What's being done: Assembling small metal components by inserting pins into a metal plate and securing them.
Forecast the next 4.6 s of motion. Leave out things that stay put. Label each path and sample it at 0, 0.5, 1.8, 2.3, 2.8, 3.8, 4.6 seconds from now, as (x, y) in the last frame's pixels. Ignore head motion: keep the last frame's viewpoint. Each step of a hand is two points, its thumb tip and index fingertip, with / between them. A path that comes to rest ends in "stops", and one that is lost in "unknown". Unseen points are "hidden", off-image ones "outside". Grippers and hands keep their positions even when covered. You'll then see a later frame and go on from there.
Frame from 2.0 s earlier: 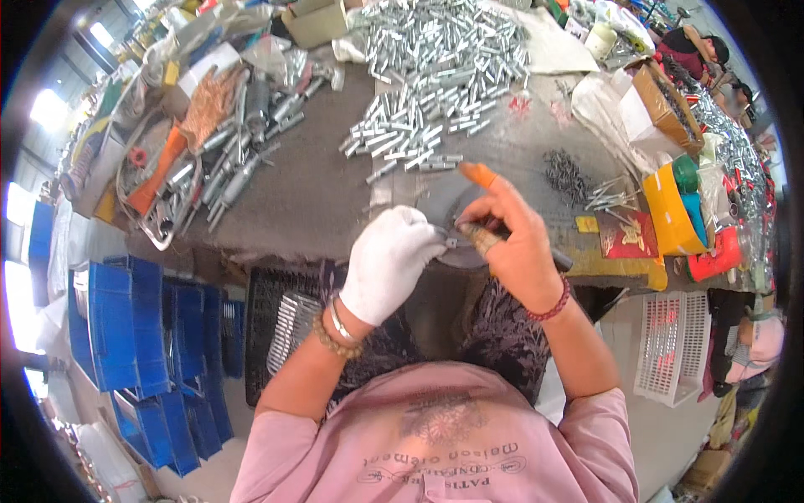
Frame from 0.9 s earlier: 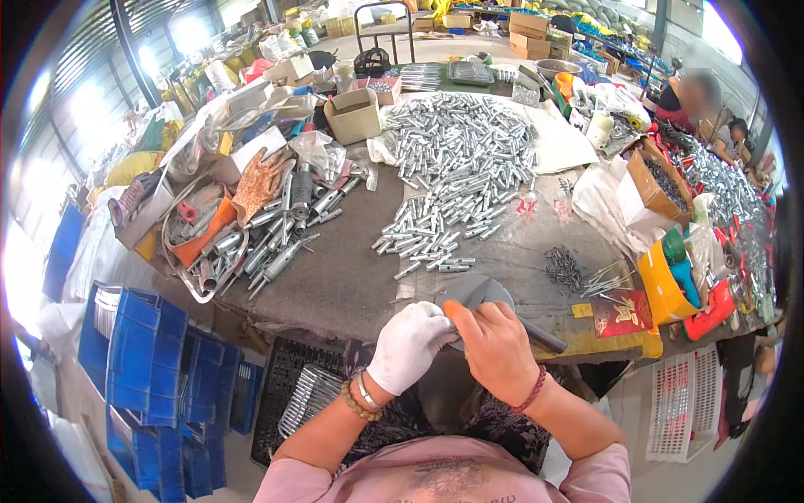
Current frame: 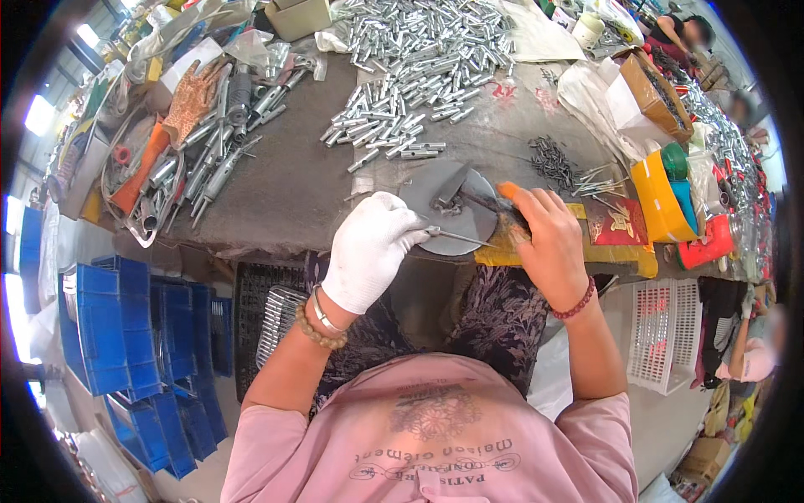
dark-handled hammer: (486, 201) (478, 227) (501, 217) (496, 188) stops
silver metal sleeve with attached rod: (442, 233) (437, 230) (436, 233) (434, 237) (433, 238) (278, 332) hidden
left hand: (420, 237)/(420, 225) (419, 239)/(416, 227) (413, 243)/(414, 229) (415, 245)/(418, 233) (400, 253)/(400, 241) (282, 335)/(267, 331) (231, 319)/(226, 317)
right hand: (514, 227)/(504, 190) (514, 256)/(488, 223) (524, 249)/(511, 213) (504, 239)/(493, 217) (459, 288)/(459, 268) (503, 235)/(498, 195) (489, 248)/(481, 208)

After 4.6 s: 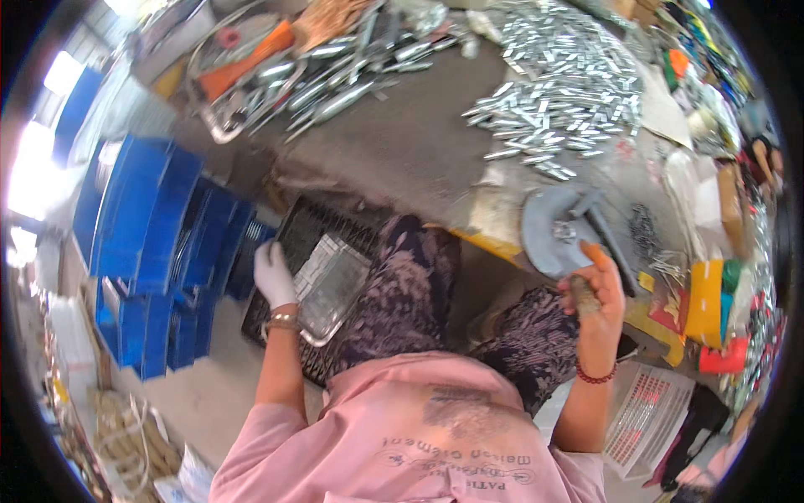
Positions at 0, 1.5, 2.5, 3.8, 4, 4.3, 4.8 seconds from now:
thin silver metal rod: hidden (652, 271) (555, 255) (568, 268) (571, 266) (547, 251) (554, 259)
left hand: (275, 245)/(270, 241) (528, 250)/(528, 235) (522, 249)/(533, 234) (530, 259)/(530, 249) (532, 254)/(531, 246) (516, 252)/(522, 240) (516, 254)/(528, 241)
right hand: (575, 283)/(582, 244) (643, 295)/(653, 277) (569, 276)/(565, 260) (644, 263)/(648, 254) (609, 261)/(613, 245) (545, 255)/(554, 217) (552, 262)/(563, 226)

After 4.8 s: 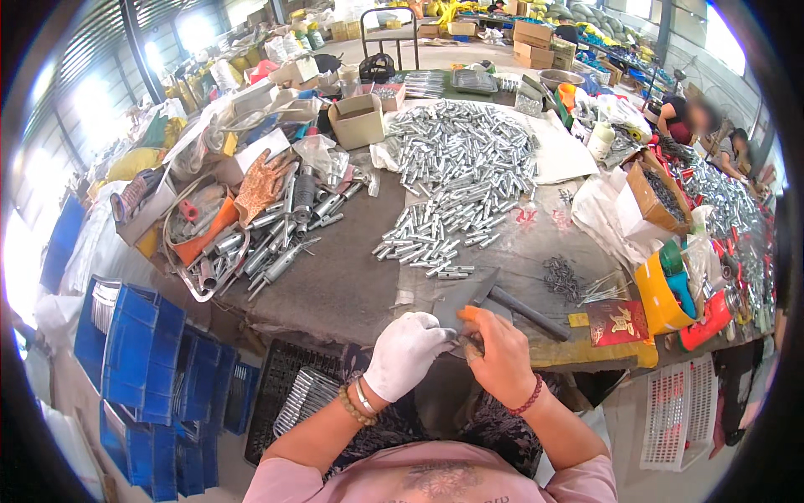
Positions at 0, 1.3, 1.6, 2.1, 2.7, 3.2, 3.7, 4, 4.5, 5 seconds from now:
left hand: (443, 348)/(447, 335) (450, 349)/(446, 339) (449, 347)/(447, 335) (452, 350)/(449, 339) (442, 344)/(444, 332) (445, 347)/(449, 332) (447, 334)/(449, 324) (447, 345)/(451, 333) (446, 342)/(440, 336) (457, 340)/(451, 334)
right hand: (471, 344)/(464, 314) (475, 347)/(464, 322) (464, 341)/(455, 325) (467, 347)/(456, 325) (471, 333)/(454, 309) (484, 331)/(488, 290) (480, 327)/(480, 284) (478, 333)/(478, 288) (474, 333)/(464, 289) (479, 334)/(457, 307)

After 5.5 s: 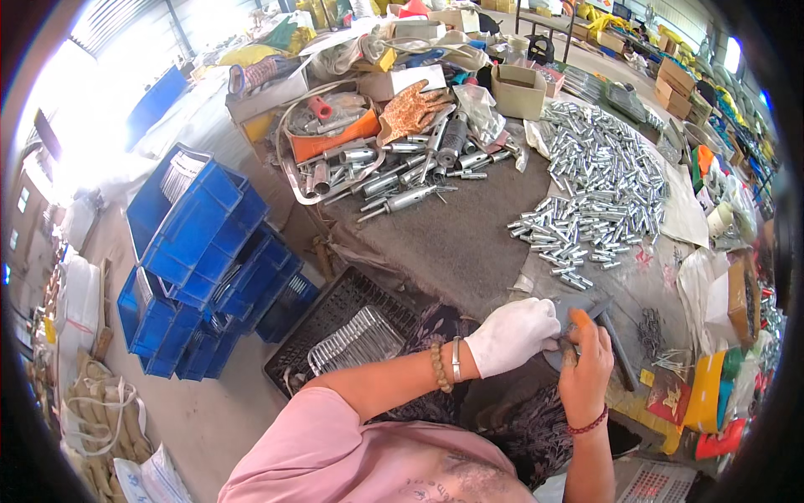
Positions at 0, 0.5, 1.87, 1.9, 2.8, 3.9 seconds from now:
dark-handled hammer: (612, 336) (612, 336) (594, 354) (598, 353) (606, 343) (582, 354)
right hand: (571, 356)/(574, 317) (570, 356)/(572, 318) (601, 387)/(602, 349) (605, 385)/(607, 347) (584, 382)/(588, 368) (600, 391)/(599, 355)

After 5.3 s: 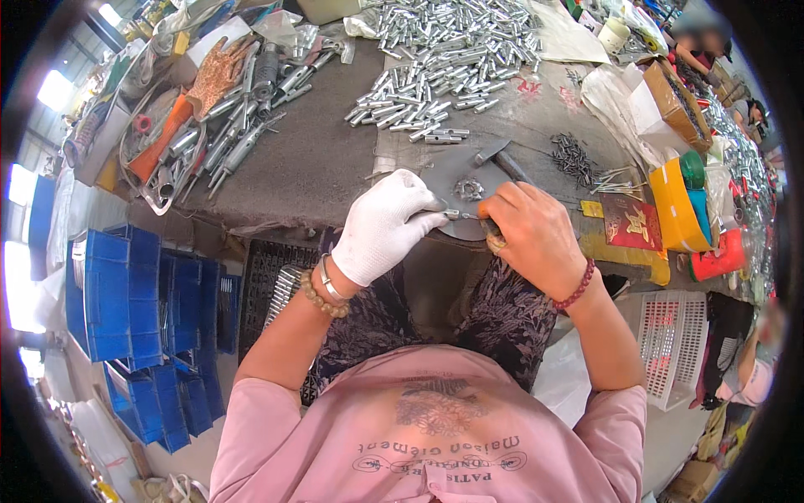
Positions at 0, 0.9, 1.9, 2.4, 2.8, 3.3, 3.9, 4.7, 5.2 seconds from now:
short silver metal sleeve: (448, 214) (444, 216) (439, 215) (459, 209) (461, 205) (442, 213) (447, 214) (466, 199) (463, 198)
thin silver metal rod: (472, 216) (467, 218) (474, 219) (494, 215) (489, 211) (463, 216) (469, 216) hidden hidden
left hand: (436, 222)/(436, 209) (428, 224)/(430, 210) (435, 222)/(433, 211) (458, 217)/(446, 210) (455, 217)/(445, 207) (437, 223)/(425, 213) (436, 222)/(430, 211) (464, 213)/(453, 202) (460, 214)/(449, 201)
right hand: (495, 231)/(488, 217) (492, 229)/(480, 214) (575, 196)/(577, 179) (574, 184)/(571, 167) (494, 210)/(482, 191) (477, 207)/(467, 191) (478, 213)/(464, 197) (498, 204)/(494, 185) (486, 192)/(485, 179)

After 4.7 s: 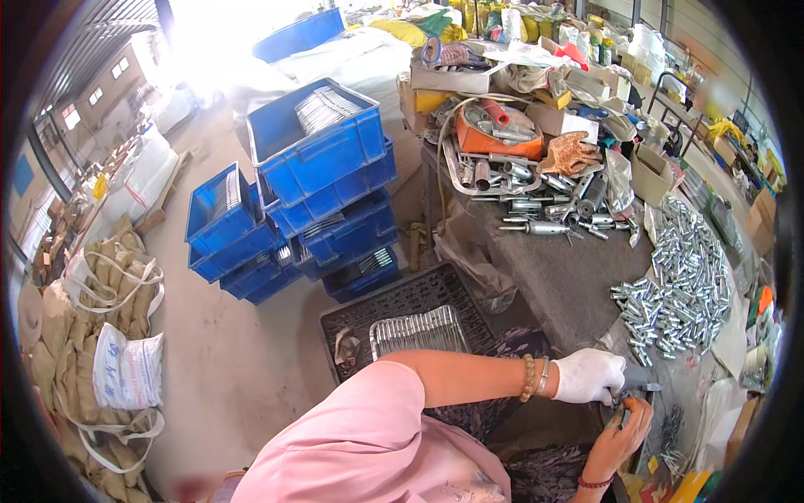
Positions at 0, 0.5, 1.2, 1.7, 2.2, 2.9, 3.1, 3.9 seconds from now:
dark-handled hammer: (648, 415) (648, 415) (648, 415) (648, 415) (648, 415) (639, 422) (630, 422) (641, 408)
thin silver metal rod: hidden hidden (610, 411) (611, 415) (612, 416) (613, 417) (610, 421) (598, 422)
left hand: (604, 406)/(604, 394) (602, 405)/(603, 392) (595, 399)/(597, 389) (594, 401)/(600, 393) (592, 398)/(599, 389) stops
right hand: (620, 418)/(630, 406) (624, 406)/(632, 398) (618, 413)/(626, 402) (616, 420)/(621, 405) (613, 416)/(617, 404) (625, 453)/(645, 423) (618, 455)/(632, 424) (591, 450)/(605, 435)

